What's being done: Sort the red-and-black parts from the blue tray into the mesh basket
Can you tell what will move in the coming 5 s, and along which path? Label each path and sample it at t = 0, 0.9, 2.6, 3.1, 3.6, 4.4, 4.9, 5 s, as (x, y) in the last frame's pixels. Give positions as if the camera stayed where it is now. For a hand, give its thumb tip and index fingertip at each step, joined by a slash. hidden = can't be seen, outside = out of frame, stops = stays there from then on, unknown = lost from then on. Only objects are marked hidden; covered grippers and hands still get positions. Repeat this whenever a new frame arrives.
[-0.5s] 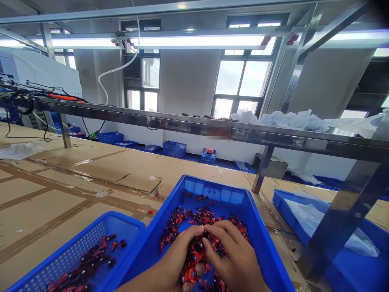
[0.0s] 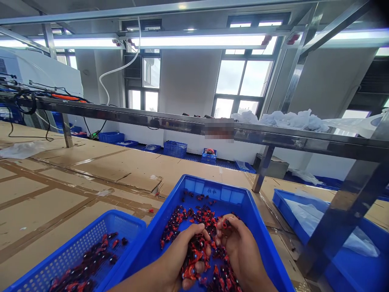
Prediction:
right hand: (228, 217)/(222, 227) (215, 227)/(209, 238) (201, 248)/(188, 237) (204, 247)/(197, 240) (204, 239)/(204, 243) (202, 251)/(201, 247) (212, 228)/(211, 233) (208, 232)/(207, 233)

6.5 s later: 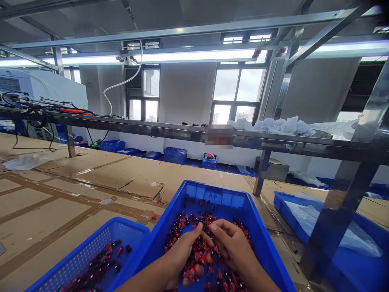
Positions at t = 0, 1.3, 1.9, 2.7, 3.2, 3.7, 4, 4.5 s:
handful of red-and-black parts: (197, 260) (195, 253) (196, 257) (197, 258) (196, 259) (195, 250) stops
left hand: (202, 219)/(213, 246) (202, 226)/(209, 237) (205, 225)/(209, 239) (203, 230)/(212, 242) (206, 229)/(212, 227) (203, 218)/(208, 239) (206, 220)/(210, 236) (201, 216)/(207, 230)
right hand: (212, 227)/(212, 232) (222, 224)/(220, 233) (207, 239)/(205, 241) (216, 230)/(213, 233) (206, 237)/(199, 239) (211, 231)/(203, 227) (208, 238)/(199, 226) (207, 239)/(203, 228)

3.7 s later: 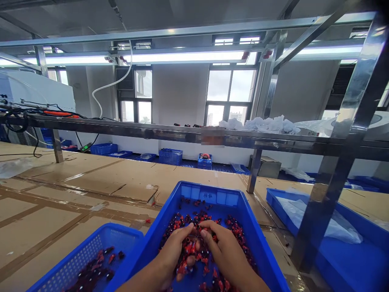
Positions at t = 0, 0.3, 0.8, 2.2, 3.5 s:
left hand: (196, 219)/(201, 240) (199, 221)/(203, 237) (194, 217)/(201, 230) (201, 225)/(201, 238) (191, 230)/(197, 226)
right hand: (204, 231)/(196, 228) (201, 239)/(192, 227) (200, 240)/(197, 229) (202, 238)/(199, 228) (197, 251)/(190, 243)

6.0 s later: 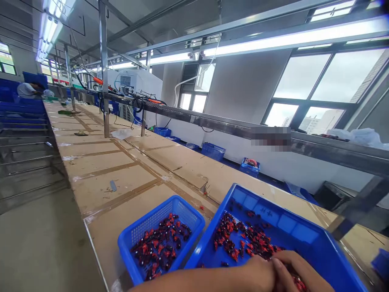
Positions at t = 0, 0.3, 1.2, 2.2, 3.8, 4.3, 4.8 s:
handful of red-and-black parts: hidden (259, 269) (268, 275) (264, 271) hidden hidden hidden
left hand: (289, 264)/(289, 272) (255, 226)/(269, 264) (264, 231)/(280, 282) (254, 223)/(277, 261) unknown

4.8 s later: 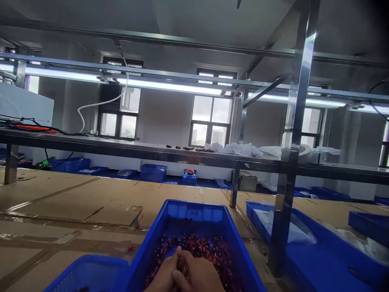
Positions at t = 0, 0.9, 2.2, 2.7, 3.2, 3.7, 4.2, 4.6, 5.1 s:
handful of red-and-black parts: hidden hidden (181, 277) outside outside (181, 284) (178, 285) (183, 280) (186, 282)
right hand: (178, 278)/(178, 255) (193, 263)/(194, 257) (192, 268)/(192, 262) outside/(180, 288) (187, 270)/(188, 284) (197, 250)/(199, 263) (187, 278)/(185, 277) outside (190, 272)/(189, 263)

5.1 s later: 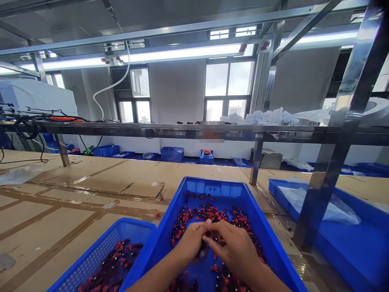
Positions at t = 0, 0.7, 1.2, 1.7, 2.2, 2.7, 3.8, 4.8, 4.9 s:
left hand: (210, 221)/(209, 238) (207, 214)/(211, 217) (204, 218)/(210, 233) (194, 214)/(209, 222) (197, 213)/(212, 224) (212, 223)/(215, 237) (194, 211)/(210, 224) (192, 209)/(208, 230) (192, 209)/(208, 231)
right hand: (207, 239)/(206, 231) (217, 216)/(213, 222) (213, 227)/(209, 220) (209, 229)/(208, 236) (215, 215)/(217, 231) (219, 214)/(217, 225) (202, 249)/(200, 245) (201, 249)/(196, 250) (200, 252)/(194, 253)

